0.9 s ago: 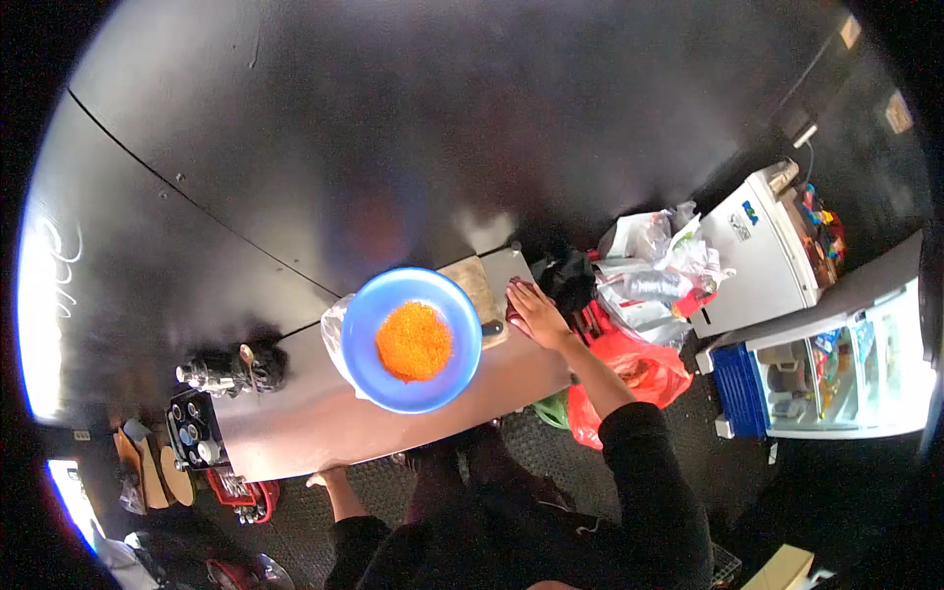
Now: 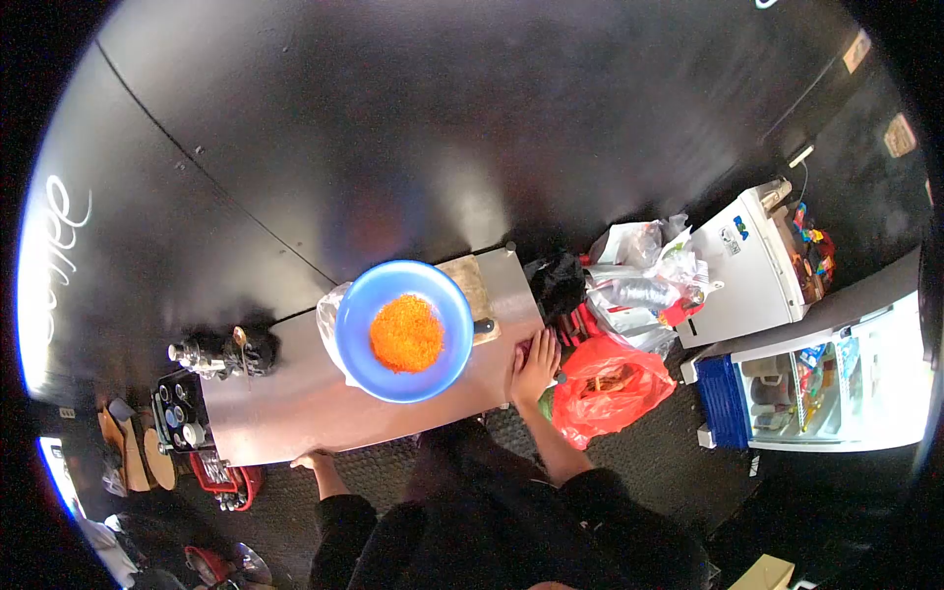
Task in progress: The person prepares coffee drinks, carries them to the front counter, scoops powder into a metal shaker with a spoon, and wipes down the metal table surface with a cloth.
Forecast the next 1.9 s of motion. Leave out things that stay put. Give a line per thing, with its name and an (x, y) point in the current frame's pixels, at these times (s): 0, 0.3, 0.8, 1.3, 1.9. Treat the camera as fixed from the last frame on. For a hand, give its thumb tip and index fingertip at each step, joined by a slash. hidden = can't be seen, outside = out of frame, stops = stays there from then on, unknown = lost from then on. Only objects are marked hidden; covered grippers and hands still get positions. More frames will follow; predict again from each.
maroon cloth: (527, 358) (463, 392) (358, 433) (251, 509) (182, 564)
left hand: (286, 461)/(300, 444) (284, 461)/(300, 435) (293, 457)/(299, 451) (235, 525)/(243, 501) (183, 578)/(185, 576)
right hand: (517, 349)/(537, 330) (458, 394)/(461, 378) (354, 404)/(341, 413) (246, 502)/(240, 489) (174, 551)/(172, 548)

